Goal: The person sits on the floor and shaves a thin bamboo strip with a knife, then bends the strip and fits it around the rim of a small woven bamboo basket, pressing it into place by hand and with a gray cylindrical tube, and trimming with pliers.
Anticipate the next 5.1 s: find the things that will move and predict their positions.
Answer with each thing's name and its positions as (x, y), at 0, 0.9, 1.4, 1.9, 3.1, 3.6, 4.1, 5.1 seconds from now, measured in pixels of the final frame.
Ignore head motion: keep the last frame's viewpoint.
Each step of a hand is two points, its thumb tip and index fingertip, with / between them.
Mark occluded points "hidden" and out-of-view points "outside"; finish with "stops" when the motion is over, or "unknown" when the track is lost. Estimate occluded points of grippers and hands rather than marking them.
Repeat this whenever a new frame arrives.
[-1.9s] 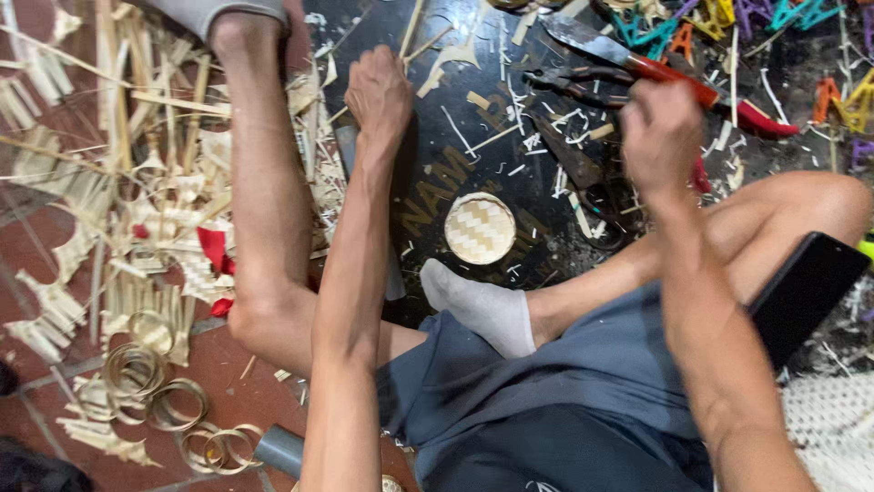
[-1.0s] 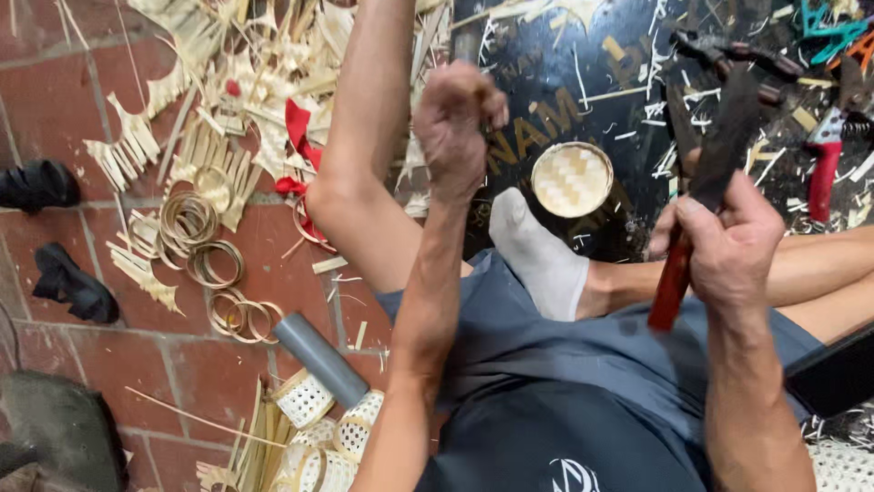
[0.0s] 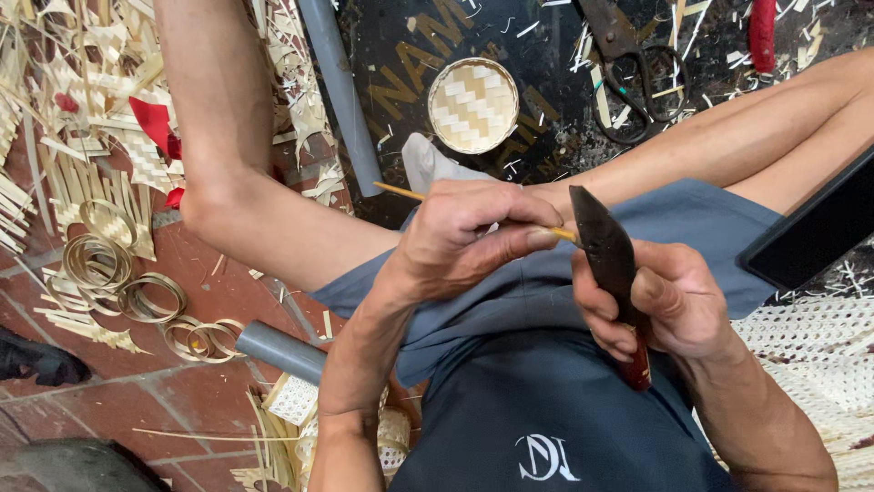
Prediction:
knife with red handle: (615, 284) (605, 301) (621, 278) (610, 313) (686, 204) (734, 57) outside outside
thin bamboo strip: (475, 212) (481, 225) (491, 204) (479, 218) (491, 192) (343, 193) (448, 44) (627, 110)
long gray tube: (339, 89) (339, 89) (339, 89) (339, 89) (339, 89) (339, 89) (339, 89) (388, 56)
left hand: (550, 238)/(550, 222) (552, 267)/(555, 251) (557, 217)/(570, 214) (562, 282)/(566, 267) (297, 291)/(320, 245) (319, 184)/(327, 174) (297, 81)/(307, 81) (368, 146)/(419, 105)
right hand: (658, 279)/(575, 268) (647, 310)/(570, 297) (675, 257)/(618, 291) (652, 323)/(584, 308) (724, 172)/(693, 201) unknown

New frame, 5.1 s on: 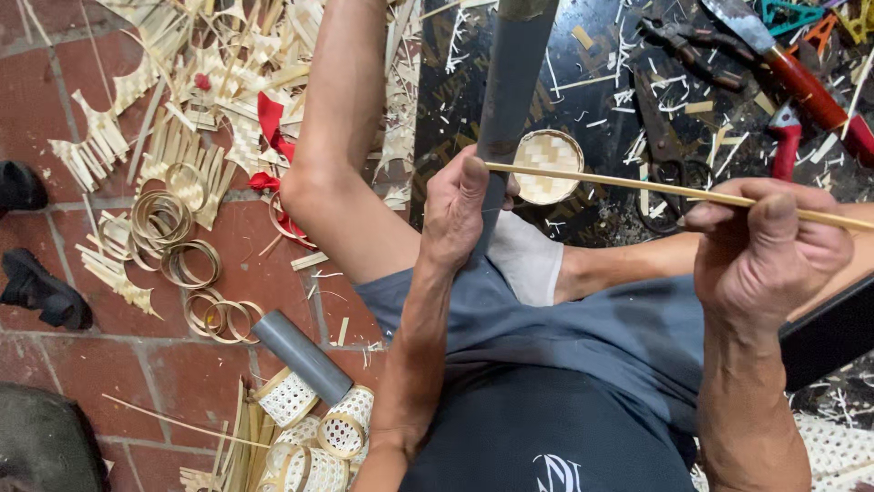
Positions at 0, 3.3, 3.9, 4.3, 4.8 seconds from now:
long gray tube: (508, 109) (454, 113) (450, 124) (451, 115) (461, 126)
left hand: (475, 168)/(509, 153) (475, 159)/(438, 128) (465, 154)/(436, 131) (467, 142)/(444, 126) (476, 161)/(445, 132)

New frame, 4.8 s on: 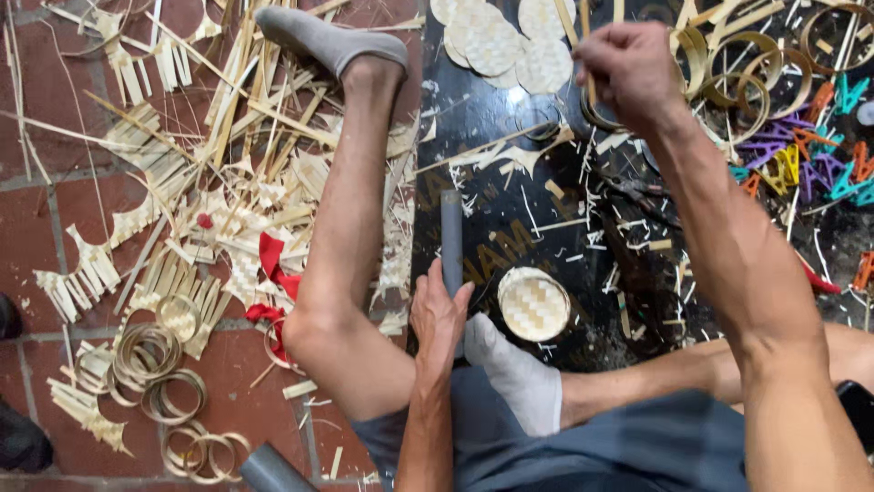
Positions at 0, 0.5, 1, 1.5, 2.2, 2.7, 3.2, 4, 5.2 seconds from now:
thin bamboo strip: (586, 34) (650, 218) (666, 389) (593, 366) (575, 409) outside (565, 353) (509, 358) (460, 331)
long gray tube: (452, 257) (433, 243) (506, 291) (623, 421) (537, 339) outside (614, 324) (513, 315) (458, 274)
dark metal pliers: (639, 201) (639, 201) (639, 201) (639, 201) (639, 201) (639, 201) (639, 201) (639, 201) (636, 182)
left hand: (467, 287)/(436, 260) (452, 281)/(431, 249) (486, 335)/(523, 330) (536, 482)/(561, 438) (495, 379)/(536, 362) outside (559, 369)/(558, 323) (488, 351)/(513, 340) (456, 359)/(463, 338)
right hand: (580, 50)/(576, 59) (598, 233)/(578, 229) (740, 386)/(713, 385) (598, 244)/(601, 271) (650, 442)/(652, 416) (594, 430)/(561, 411) (580, 377)/(580, 376) (516, 354)/(524, 299) (657, 212)/(659, 198)

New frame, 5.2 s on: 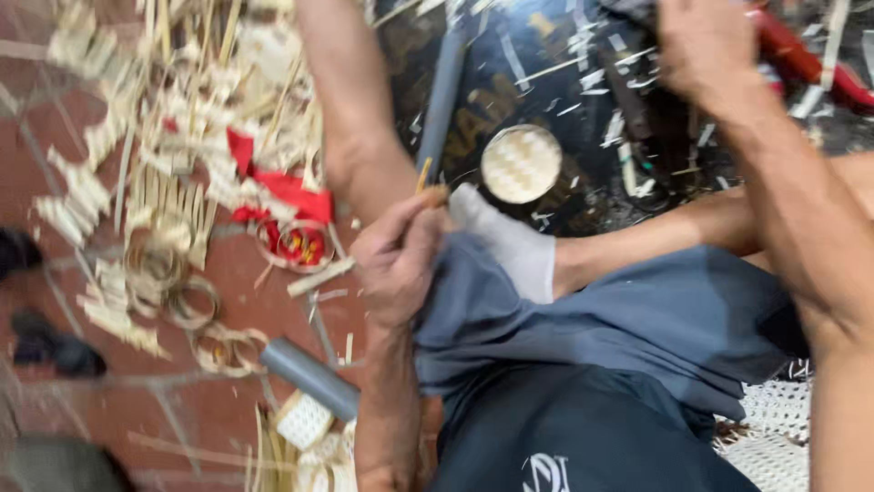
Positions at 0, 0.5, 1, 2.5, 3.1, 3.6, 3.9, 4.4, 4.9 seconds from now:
thin bamboo strip: (426, 184) (403, 209) (403, 217) (416, 238) (380, 286) (424, 266) (430, 264) (441, 268) (441, 268)
dark metal pliers: (649, 16) (574, 164) (515, 233) (496, 292) (557, 273) (532, 280) (534, 286) (529, 290) (532, 304)
left hand: (426, 216)/(432, 195) (457, 227)/(463, 206) (471, 229)/(474, 219) (457, 274)/(457, 276) (307, 240)/(328, 224) (488, 269)/(492, 258) (496, 279)/(499, 273) (495, 289)/(490, 286) (500, 294)/(493, 294)
right hand: (672, 45)/(675, 25) (589, 193)/(579, 176) (528, 261)/(513, 207) (503, 309)/(486, 295) (560, 288)/(549, 250) (535, 304)/(533, 245) (532, 311)/(529, 268) (528, 317)/(521, 269) (534, 337)/(519, 318)

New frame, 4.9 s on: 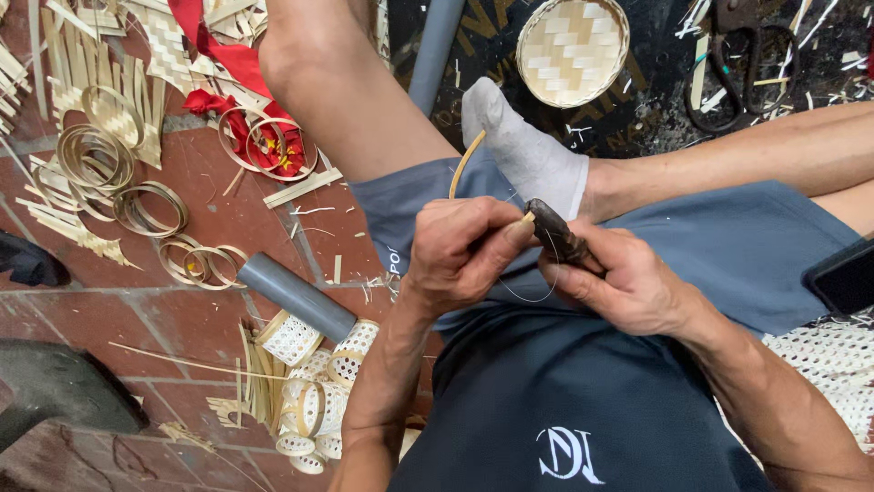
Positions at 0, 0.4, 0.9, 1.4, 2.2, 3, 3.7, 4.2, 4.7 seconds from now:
thin bamboo strip: (456, 189) (447, 192) (456, 178) (387, 154) (598, 111) outside (589, 6) stops
dark metal pliers: (563, 239) (568, 227) (588, 202) outside hidden hidden hidden hidden hidden
left hand: (530, 226)/(521, 225) (518, 223)/(519, 210) (470, 199)/(470, 186) (235, 202)/(230, 171) (523, 215)/(521, 193) (579, 95)/(584, 83) (574, 105)/(570, 97) (560, 117)/(561, 108) (560, 121)/(565, 103)
right hand: (556, 275)/(539, 251) (562, 252)/(557, 203) (591, 202)/(588, 140) outside (672, 201)/(652, 176) (615, 133)/(600, 111) (616, 129)/(600, 107) (573, 88)/(580, 85) (613, 118)/(601, 104)

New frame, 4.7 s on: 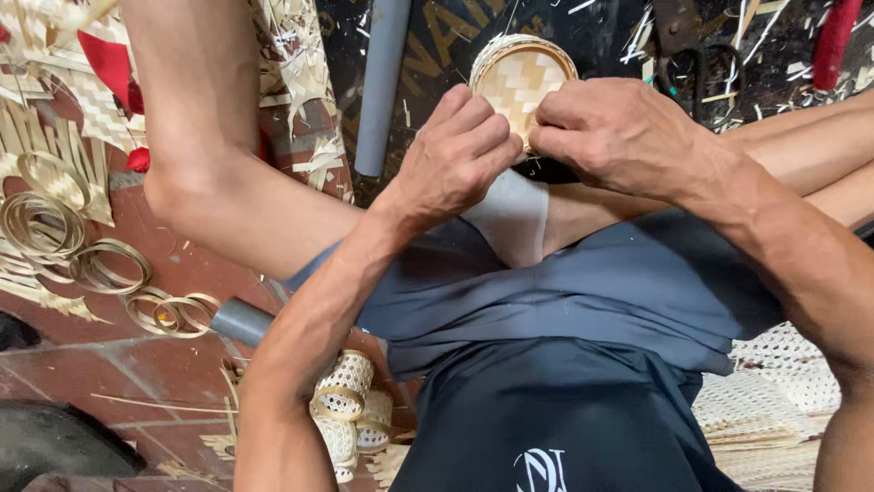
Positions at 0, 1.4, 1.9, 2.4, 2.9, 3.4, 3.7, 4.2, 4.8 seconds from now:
thin bamboo strip: (526, 44) (565, 89) (534, 80) (504, 72) (475, 63) (477, 65) (480, 64) hidden hidden
small woven bamboo basket: (523, 85) (520, 99) (508, 95) (507, 86) (515, 80) (515, 84) (519, 85) stops
left hand: (510, 158)/(513, 141) (499, 151)/(508, 126) (513, 133)/(520, 105) (509, 131)/(517, 100) (514, 131)/(521, 99) (516, 127)/(525, 112) (516, 139)/(526, 119) stops
right hand: (563, 150)/(549, 137) (555, 146)/(544, 127) (537, 137)/(559, 135) (535, 125)/(555, 131) (536, 120)/(556, 130) (536, 129)/(551, 126) (534, 135)/(553, 128) (541, 137)/(546, 121) (547, 135)/(553, 129)

